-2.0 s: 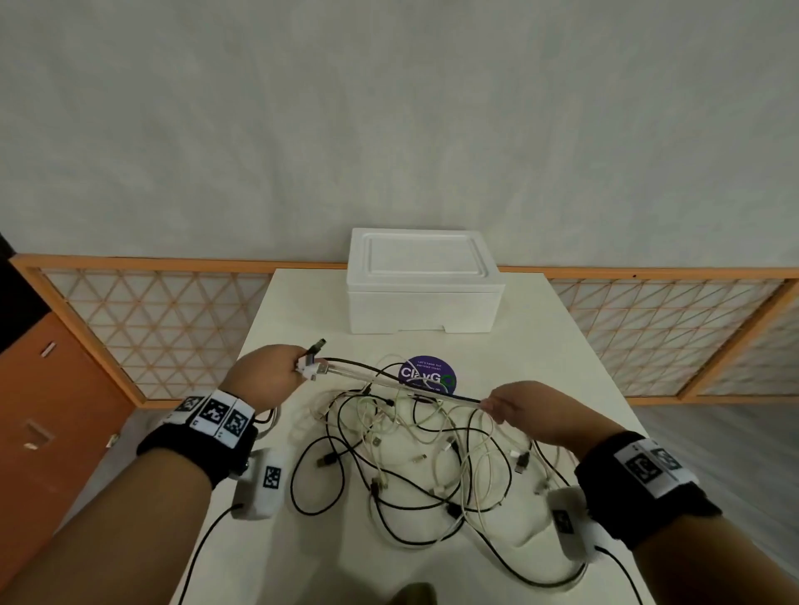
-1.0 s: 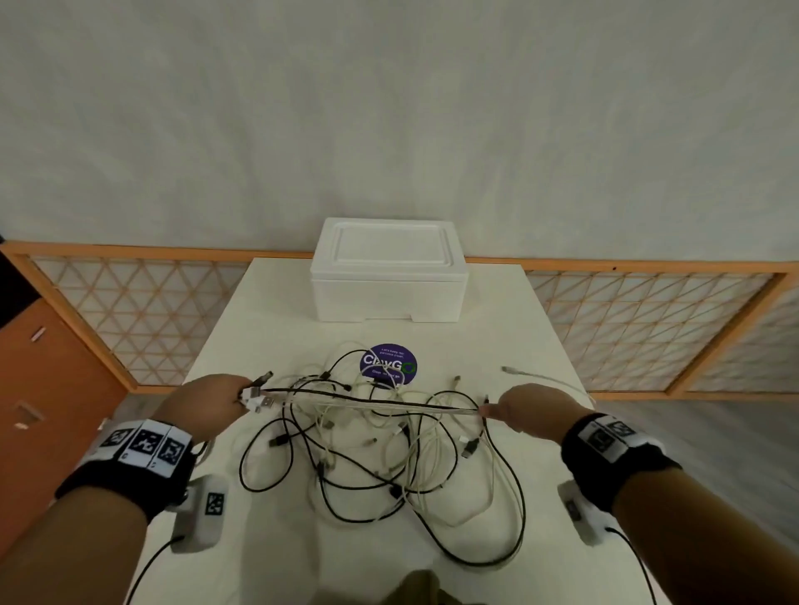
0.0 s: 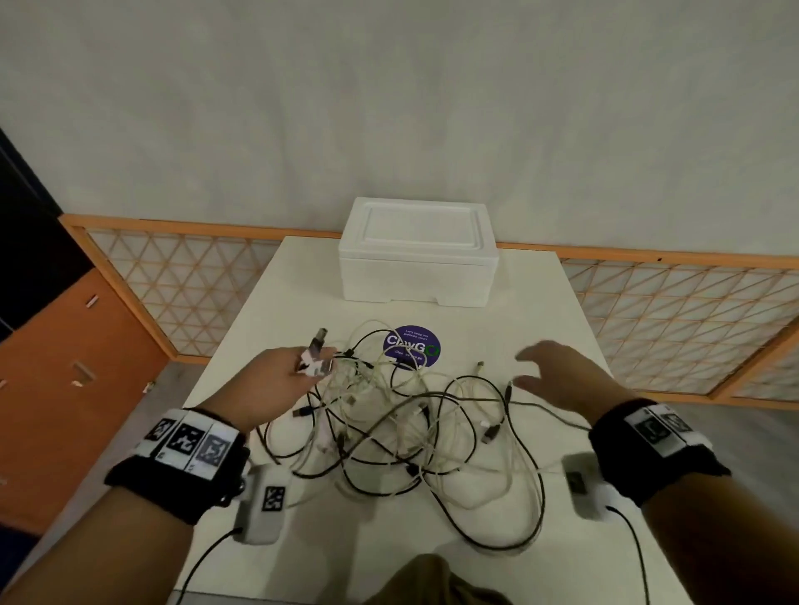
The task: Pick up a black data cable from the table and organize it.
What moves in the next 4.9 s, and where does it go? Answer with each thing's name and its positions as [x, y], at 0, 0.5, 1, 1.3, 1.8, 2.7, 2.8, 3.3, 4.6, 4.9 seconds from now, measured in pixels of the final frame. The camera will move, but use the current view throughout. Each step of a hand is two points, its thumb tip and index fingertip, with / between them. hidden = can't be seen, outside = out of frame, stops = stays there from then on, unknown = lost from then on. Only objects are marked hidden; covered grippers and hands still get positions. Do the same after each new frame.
bundle of black and white cables: [356, 439] [347, 376] [409, 408] [412, 467] [370, 489] [353, 313] [352, 307] [335, 346] [351, 360] [376, 358]
black data cable: [462, 378] [462, 378] [462, 378] [462, 378] [460, 376] [375, 297] [367, 285] [397, 332] [396, 302] [439, 300]
left hand: [338, 362]/[334, 377] [287, 277]/[284, 332] [205, 372]/[202, 388] [227, 411]/[237, 429] [274, 399]/[278, 423] [392, 321]/[386, 315] [383, 304]/[378, 317] [284, 262]/[299, 287] [373, 279]/[375, 274] [400, 370]/[393, 371]
right hand: [512, 379]/[516, 354] [359, 394]/[373, 397] [563, 356]/[617, 396] [597, 432]/[620, 447] [488, 426]/[476, 428] [361, 300]/[364, 282] [351, 297]/[356, 272] [424, 343]/[430, 349] [399, 338]/[401, 344] [428, 246]/[410, 235]

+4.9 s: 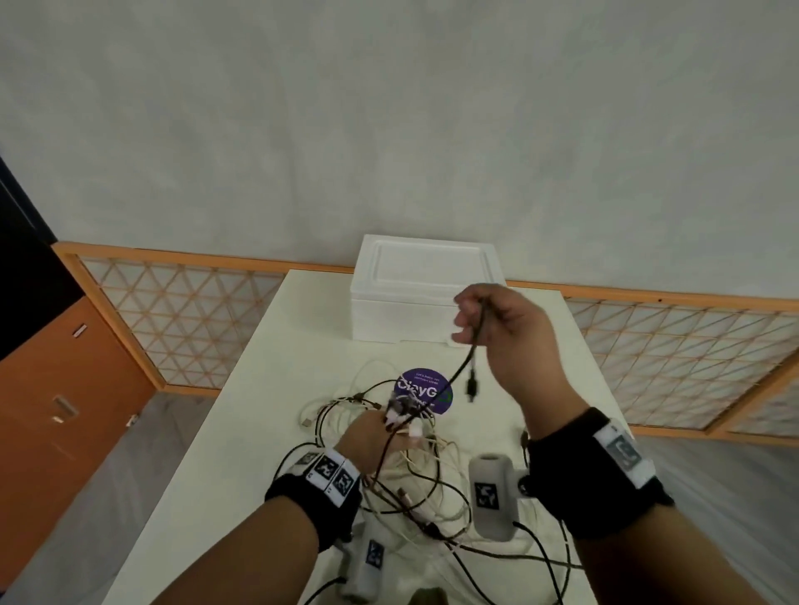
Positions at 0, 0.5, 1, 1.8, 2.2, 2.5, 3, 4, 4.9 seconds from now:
bundle of black and white cables: [399, 418] [396, 464] [391, 428] [430, 516] [402, 581] [400, 547] [414, 590] outside [397, 506]
black data cable: [467, 359] [473, 446] [558, 501] hidden hidden hidden hidden hidden hidden
thick black data cable: [472, 580] [472, 580] [472, 580] [472, 580] [472, 580] [472, 580] [472, 580] [451, 545] [469, 490]
left hand: [426, 433]/[417, 432] [389, 375]/[377, 400] [342, 351]/[362, 399] [239, 451]/[253, 486] [340, 485]/[341, 485] [396, 483]/[405, 481] [411, 509]/[417, 533] [374, 494]/[375, 521] [337, 428]/[355, 448]
right hand: [466, 312]/[453, 306] [487, 400]/[475, 387] [393, 446]/[407, 464] [568, 485]/[607, 526] [515, 528]/[531, 528] [408, 473]/[403, 416] [364, 490]/[353, 480] [459, 550]/[461, 543] [468, 477]/[488, 490]

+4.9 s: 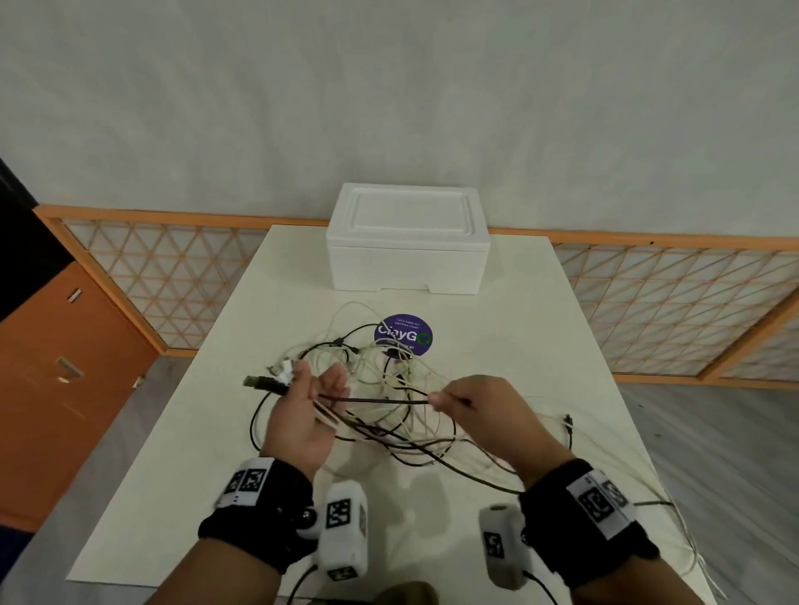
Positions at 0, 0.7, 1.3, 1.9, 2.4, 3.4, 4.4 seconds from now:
bundle of black and white cables: [362, 428] [385, 437] [387, 397] [375, 384] [394, 434] [373, 354] [379, 368]
thick black data cable: [418, 402] [451, 485] [413, 405] hidden hidden hidden hidden
left hand: [303, 359]/[319, 375] [331, 336]/[320, 385] [375, 330]/[373, 380] [362, 320]/[361, 352] [397, 368]/[414, 377] [365, 303]/[403, 320] [371, 319]/[417, 333]
right hand: [424, 394]/[450, 412] [425, 397]/[436, 401] [382, 406]/[410, 434] [387, 403]/[402, 419] [352, 359]/[330, 328] [374, 363]/[372, 348] [379, 375]/[375, 388]

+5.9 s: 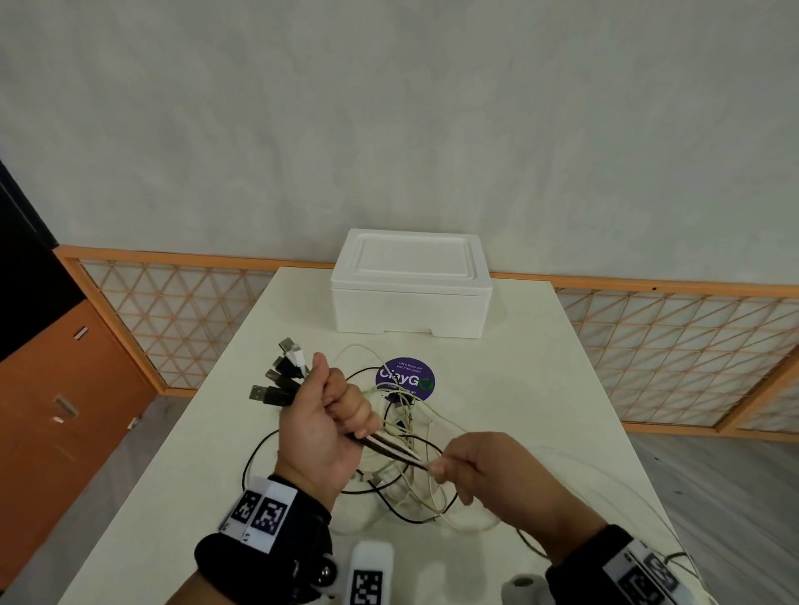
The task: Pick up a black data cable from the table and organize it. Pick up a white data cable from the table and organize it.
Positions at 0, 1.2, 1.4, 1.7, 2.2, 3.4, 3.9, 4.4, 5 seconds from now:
bundle of black and white cables: [393, 449] [395, 412] [406, 402] [410, 409] [387, 406] [414, 436] [421, 435] [410, 446] [378, 452]
left hand: [320, 353]/[326, 404] [294, 310]/[296, 361] [269, 301]/[278, 350] [269, 318]/[277, 363] [333, 319]/[339, 366] [265, 323]/[269, 371] [219, 317]/[234, 364] [322, 332]/[337, 387] [262, 362]/[281, 406]
right hand: [428, 464]/[447, 485] [524, 470]/[510, 459] [536, 489]/[528, 435] [556, 507]/[560, 421] [409, 419]/[419, 398] [607, 500]/[624, 461] [663, 489]/[682, 511] [463, 421]/[470, 382] [459, 468]/[494, 501]

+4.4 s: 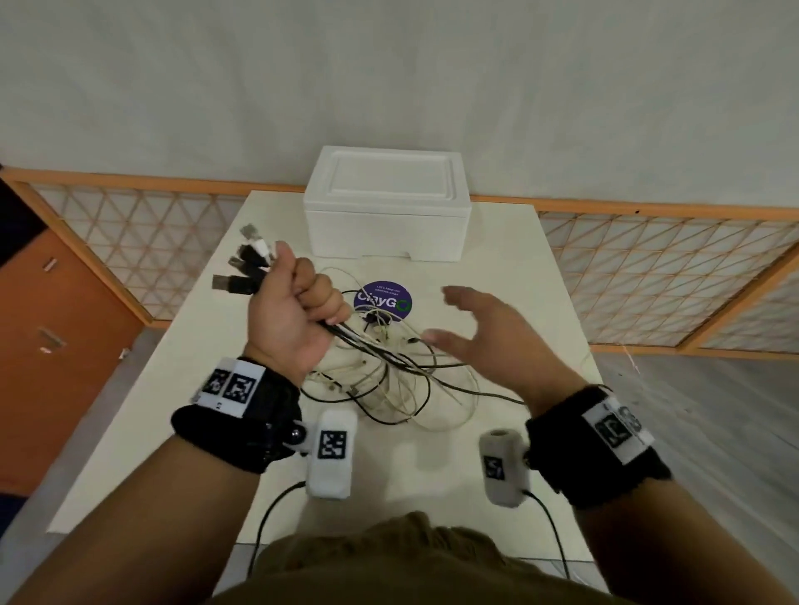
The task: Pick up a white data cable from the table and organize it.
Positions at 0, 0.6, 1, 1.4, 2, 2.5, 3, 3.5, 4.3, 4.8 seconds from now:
bundle of black and white cables: [375, 351] [345, 358] [334, 400] [311, 459] [284, 468] [282, 462] [283, 464] [290, 454] [292, 443] [291, 389]
white data cable: [474, 399] [474, 399] [474, 399] [474, 399] [474, 399] [432, 333] [440, 332] [434, 314] [422, 301] [254, 271]
left hand: [283, 242]/[298, 296] [224, 275]/[246, 316] [215, 320]/[226, 352] [200, 376]/[210, 397] [240, 376]/[232, 387] [246, 365]/[245, 385] [255, 360]/[247, 382] [272, 338]/[255, 359] [249, 323]/[255, 353] [298, 282]/[315, 294]
right hand: [427, 329]/[437, 294] [422, 371]/[455, 400] [401, 413]/[434, 429] [405, 434]/[429, 440] [346, 388]/[348, 394] [374, 383]/[379, 382] [382, 388]/[387, 387] [383, 367]/[378, 365] [390, 330]/[393, 335] [310, 278]/[304, 271]

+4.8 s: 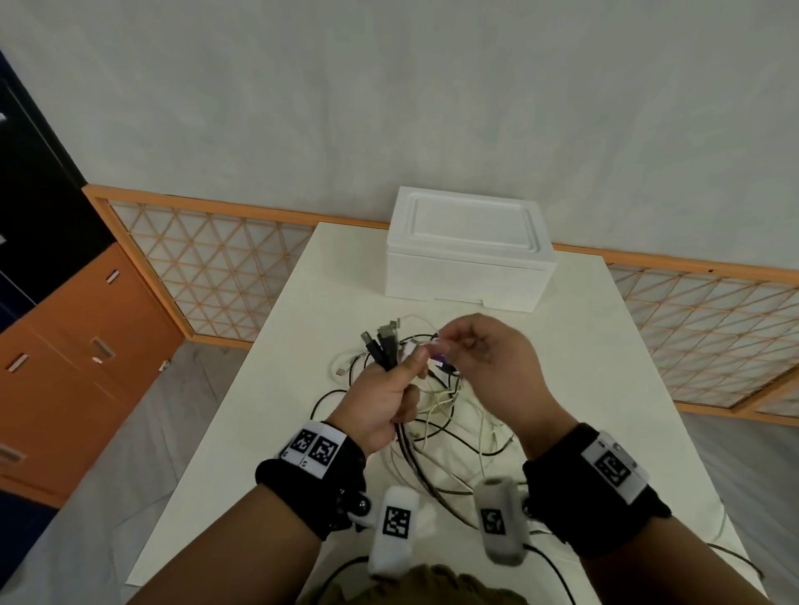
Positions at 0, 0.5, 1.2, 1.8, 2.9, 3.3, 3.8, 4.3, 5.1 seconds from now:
bundle of black and white cables: [415, 464] [387, 425] [409, 424] [418, 467] [402, 486] [388, 464] [384, 436] [411, 471] [395, 472]
white data cable: [443, 362] [444, 385] [455, 288] [521, 314] [544, 409] [580, 437] [600, 474] [498, 455] hidden
left hand: [423, 346]/[439, 360] [342, 319]/[331, 347] [405, 308]/[419, 320] [477, 401]/[475, 398] [387, 373]/[379, 391] [379, 361]/[379, 386] [357, 350]/[363, 394] [296, 358]/[299, 399] [236, 368]/[231, 409]
right hand: [440, 345]/[438, 339] [487, 405]/[486, 405] [441, 408]/[439, 382] [514, 282]/[496, 302] [563, 378]/[557, 349] [376, 411]/[390, 428] [392, 420]/[405, 446] [539, 448]/[565, 475] [502, 495]/[529, 505]

